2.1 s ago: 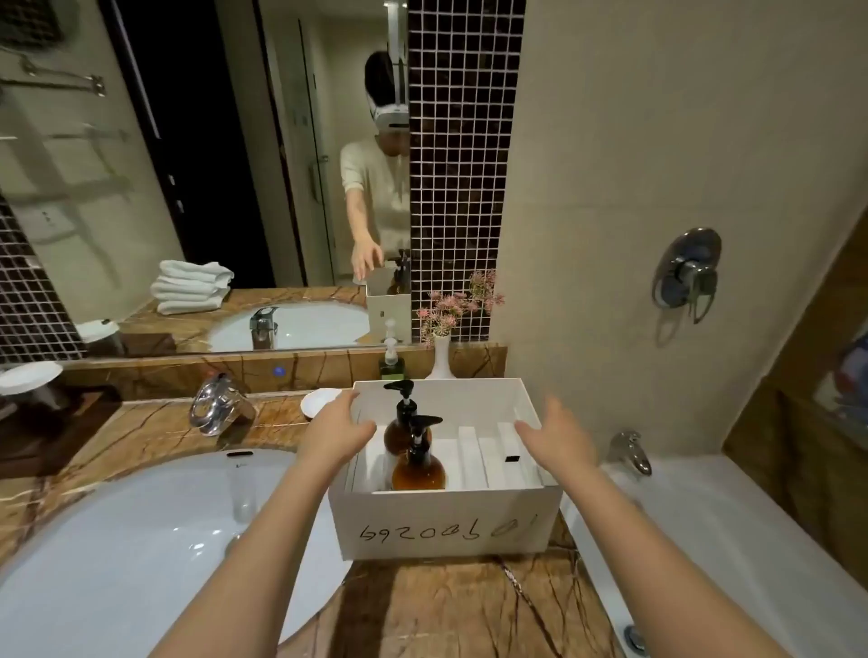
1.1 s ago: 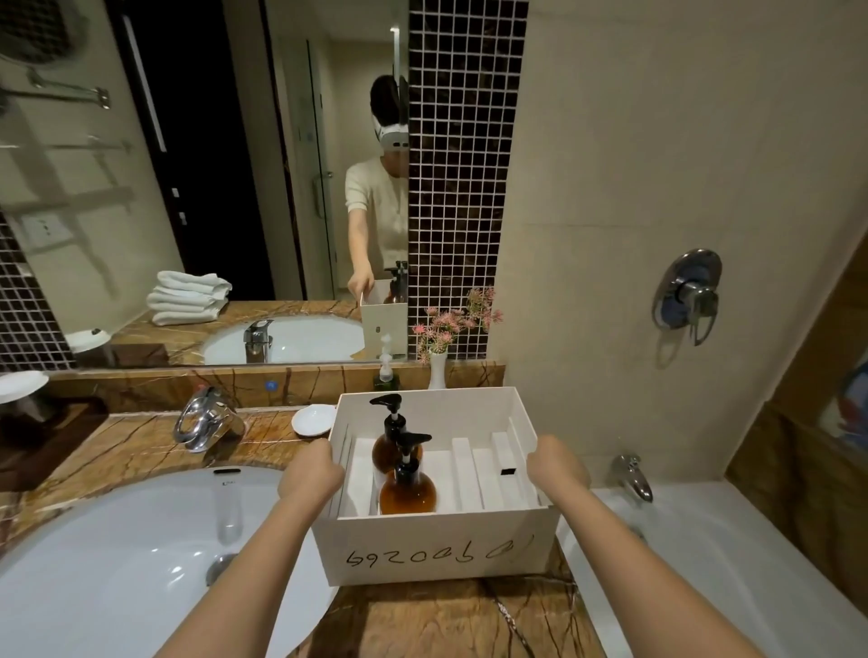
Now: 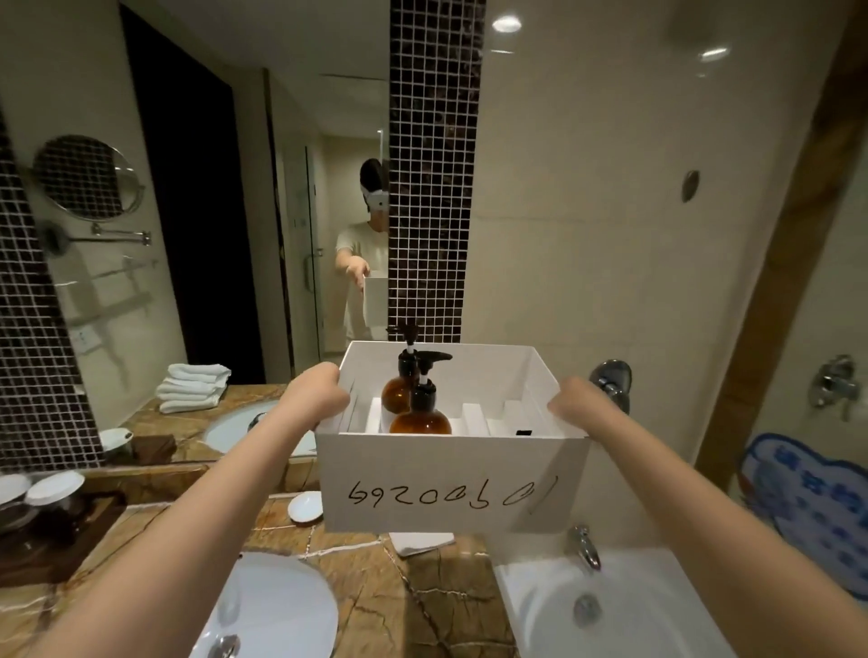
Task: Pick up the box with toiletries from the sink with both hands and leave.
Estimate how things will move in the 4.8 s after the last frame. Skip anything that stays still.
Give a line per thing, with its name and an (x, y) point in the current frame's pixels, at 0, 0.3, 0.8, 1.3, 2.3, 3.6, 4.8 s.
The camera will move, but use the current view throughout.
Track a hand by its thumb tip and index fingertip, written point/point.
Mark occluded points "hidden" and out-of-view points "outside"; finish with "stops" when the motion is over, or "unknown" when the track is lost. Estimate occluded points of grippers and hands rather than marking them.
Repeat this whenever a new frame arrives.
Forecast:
white box with handwritten numbers: (449, 444) (502, 452) (651, 476) outside hidden hidden hidden
amber pump bottle with white label: (401, 399) (449, 402) (597, 411) outside hidden hidden hidden
amber pump bottle with black label: (420, 423) (471, 427) (619, 442) outside hidden hidden hidden
left hand: (334, 392)/(336, 396) (379, 392)/(381, 395) (523, 389)/(528, 388) (780, 466)/(788, 465) unknown
right hand: (563, 401)/(561, 404) (615, 409)/(617, 406) (841, 469)/(837, 470) outside unknown

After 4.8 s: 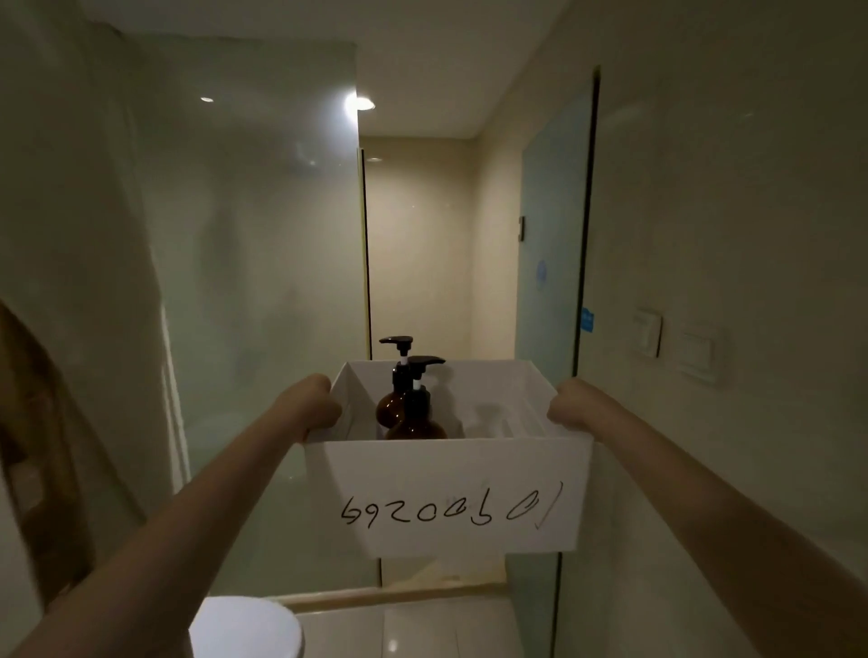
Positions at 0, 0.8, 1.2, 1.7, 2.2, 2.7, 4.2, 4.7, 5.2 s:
white box with handwritten numbers: (448, 459) (438, 366) (432, 348) (430, 331) (436, 317) (438, 314) (376, 300) (342, 307) (323, 314)
amber pump bottle with white label: (395, 411) (408, 341) (409, 327) (412, 312) (420, 303) (422, 302) (363, 291) (329, 298) (311, 307)
amber pump bottle with black label: (416, 429) (421, 352) (419, 337) (420, 319) (427, 309) (429, 306) (368, 295) (334, 303) (316, 311)
left hand: (326, 413)/(327, 409) (372, 341)/(374, 342) (380, 327)/(382, 325) (387, 313)/(388, 311) (397, 304)/(400, 301) (403, 302)/(406, 301) (350, 294)/(354, 291) (321, 299)/(323, 300) (308, 309)/(309, 308)
right hand: (554, 411)/(556, 412) (500, 340)/(500, 343) (485, 329)/(487, 331) (475, 315)/(477, 317) (473, 306)/(476, 308) (469, 303)/(472, 305) (392, 289)/(390, 291) (352, 296)/(348, 298) (325, 303)/(322, 305)

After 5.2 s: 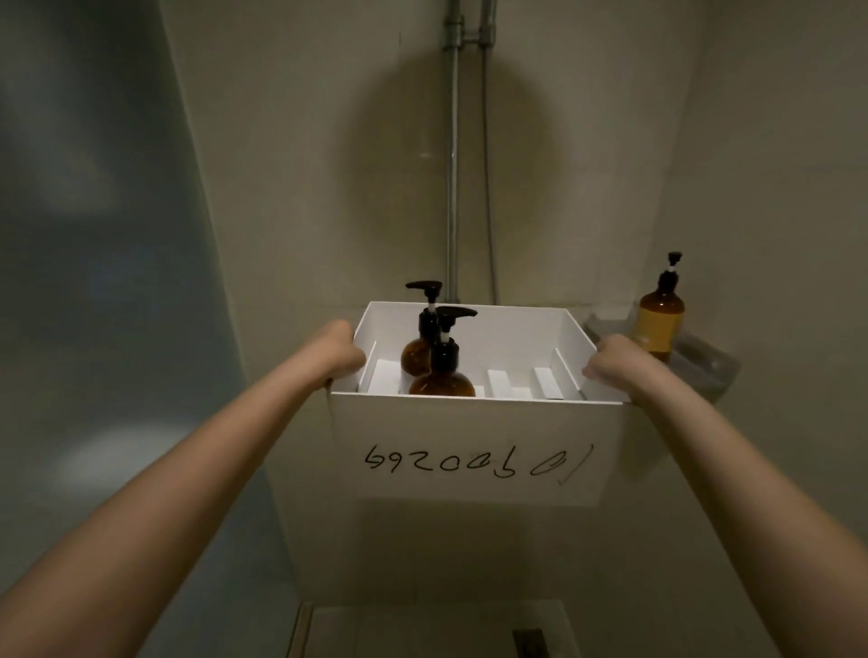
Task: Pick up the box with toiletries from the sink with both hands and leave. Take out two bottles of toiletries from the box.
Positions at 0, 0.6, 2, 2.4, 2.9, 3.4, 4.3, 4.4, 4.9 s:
white box with handwritten numbers: (476, 406) (469, 451) (438, 648) outside outside outside stops
amber pump bottle with white label: (420, 358) (422, 416) (410, 625) outside outside outside outside stops
amber pump bottle with black label: (442, 383) (449, 443) outside outside outside outside outside stops
left hand: (348, 360)/(351, 358) (364, 427)/(363, 426) (370, 639)/(370, 635) outside outside outside outside outside outside
right hand: (594, 371)/(593, 372) (563, 407)/(559, 406) (504, 619)/(502, 616) (497, 653)/(497, 648) outside outside outside outside outside

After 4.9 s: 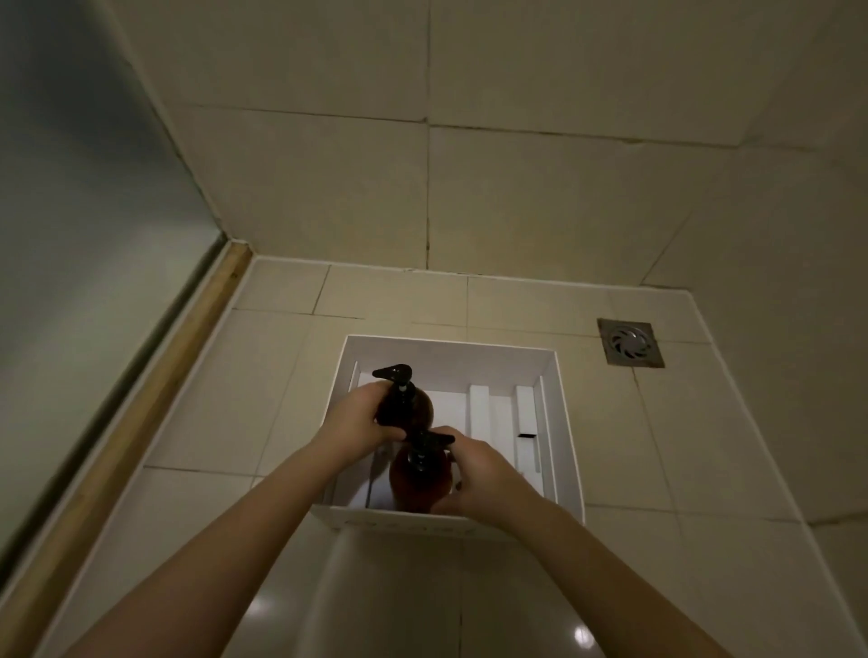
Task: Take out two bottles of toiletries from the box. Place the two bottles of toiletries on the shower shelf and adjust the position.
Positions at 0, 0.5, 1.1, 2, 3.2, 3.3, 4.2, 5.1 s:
amber pump bottle with white label: (406, 414) (403, 420) (404, 403) outside hidden hidden hidden hidden
amber pump bottle with black label: (420, 476) (442, 467) (452, 451) outside hidden hidden hidden hidden
left hand: (403, 433)/(401, 396) (407, 449)/(405, 404) (432, 426)/(397, 378) outside unknown
right hand: (420, 499)/(418, 435) (442, 496)/(444, 428) (439, 486)/(449, 416) outside unknown

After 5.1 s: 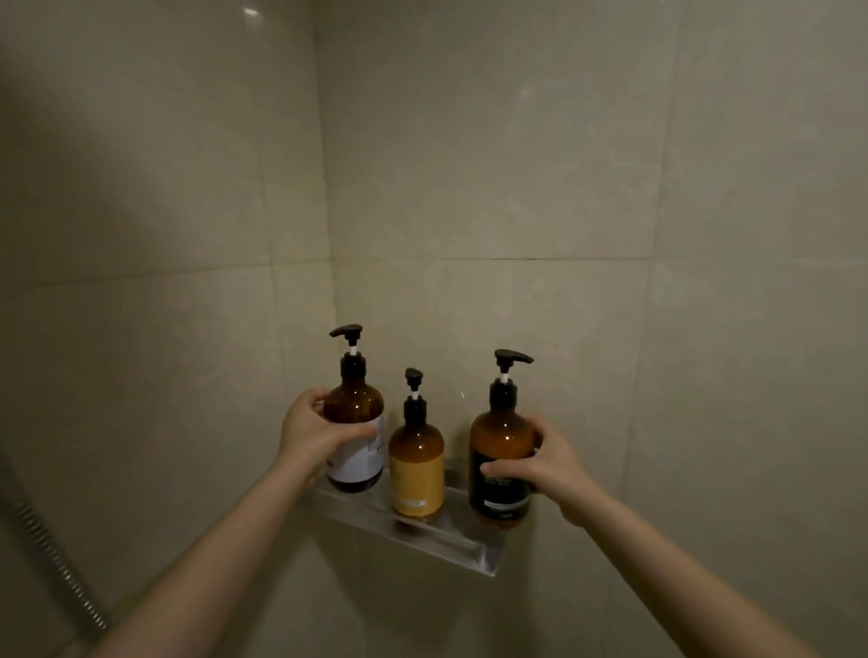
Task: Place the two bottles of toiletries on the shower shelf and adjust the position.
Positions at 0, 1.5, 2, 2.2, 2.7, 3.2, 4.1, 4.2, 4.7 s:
amber pump bottle with white label: (354, 431) (356, 450) stops
amber pump bottle with black label: (502, 461) (477, 478) (476, 479) (474, 479) (473, 480) stops
left hand: (377, 429)/(340, 395) (364, 452)/(358, 416) (418, 443)/(402, 404) (423, 444)/(404, 413) (421, 444)/(407, 414) (419, 442)/(412, 416) (370, 426)/(356, 405) stops
right hand: (478, 468)/(501, 425) (474, 457)/(501, 419) (478, 461)/(481, 429) (479, 462)/(476, 429) (469, 451)/(482, 422) (464, 455)/(481, 423) stops

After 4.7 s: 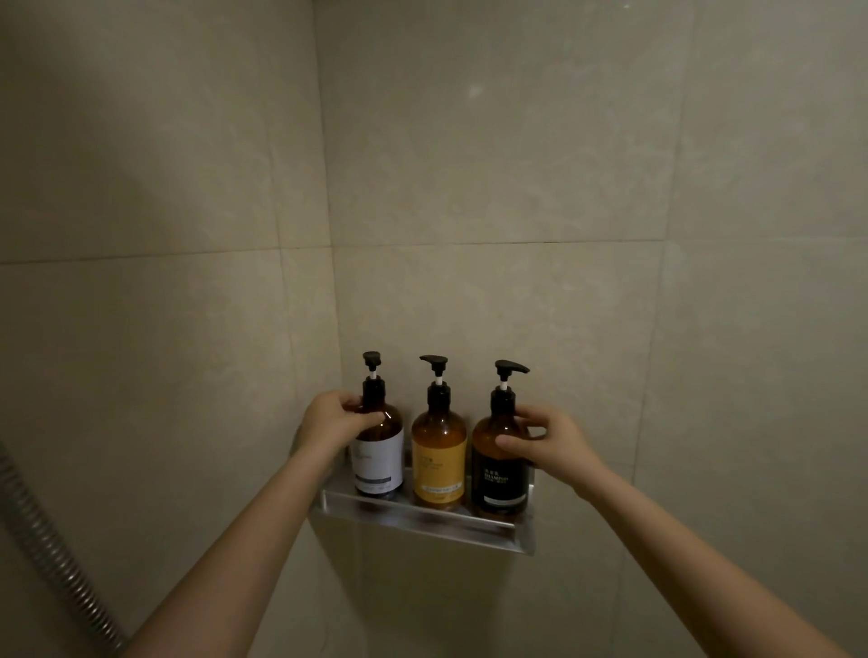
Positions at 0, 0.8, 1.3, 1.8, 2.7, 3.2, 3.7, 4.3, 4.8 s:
left hand: (383, 413)/(362, 401) (379, 418)/(361, 404) (363, 393)/(361, 383) (502, 431)/(487, 400) (493, 434)/(486, 409) (444, 397)/(443, 393) (434, 427)/(415, 400) (434, 428)/(425, 410) (433, 429)/(422, 405)
right hand: (494, 437)/(501, 407) (494, 436)/(501, 405) (507, 429)/(521, 389) (490, 351)/(489, 351) (490, 361)/(509, 363) (483, 340)/(505, 348) (424, 357)/(434, 353) (424, 346)/(432, 347) (424, 357)/(436, 353)

